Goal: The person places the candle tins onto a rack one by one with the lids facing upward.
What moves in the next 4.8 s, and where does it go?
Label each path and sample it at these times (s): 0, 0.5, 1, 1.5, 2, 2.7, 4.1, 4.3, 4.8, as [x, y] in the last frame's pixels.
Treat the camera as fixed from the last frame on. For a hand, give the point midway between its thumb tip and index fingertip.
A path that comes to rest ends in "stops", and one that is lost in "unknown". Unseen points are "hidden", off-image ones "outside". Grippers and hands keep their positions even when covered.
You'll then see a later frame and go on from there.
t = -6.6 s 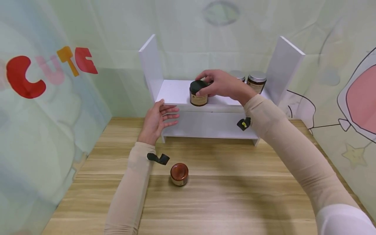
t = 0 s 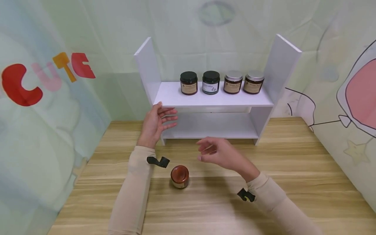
right hand: [190, 151] [190, 158] [186, 162] [184, 164] [178, 169] [171, 175] stops

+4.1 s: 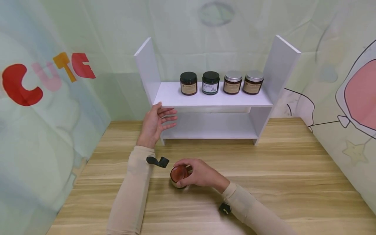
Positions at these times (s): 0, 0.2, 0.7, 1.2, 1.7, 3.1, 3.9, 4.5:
amber candle jar with black lid: [179, 176] [179, 176] [179, 177] [179, 177] [179, 177] [189, 174] [193, 177] [195, 177]

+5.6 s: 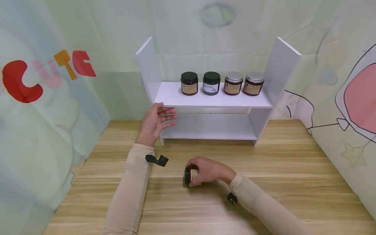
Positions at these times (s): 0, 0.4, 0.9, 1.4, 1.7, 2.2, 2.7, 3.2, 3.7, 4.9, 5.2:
amber candle jar with black lid: [193, 176] [193, 176] [196, 174] [200, 172] [202, 173] [204, 175] [204, 177] [204, 177] [204, 177] [205, 146] [205, 137]
right hand: [181, 177] [181, 176] [184, 175] [190, 172] [193, 172] [194, 174] [195, 175] [195, 174] [195, 175] [196, 143] [196, 135]

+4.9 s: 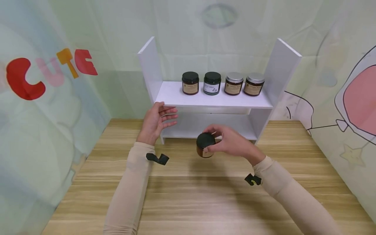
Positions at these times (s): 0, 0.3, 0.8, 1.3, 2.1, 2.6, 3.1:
amber candle jar with black lid: [206, 145] [206, 137] [205, 125] [204, 114] [203, 100] [199, 98] [195, 96]
right hand: [196, 142] [197, 134] [197, 122] [195, 110] [195, 95] [190, 94] [186, 91]

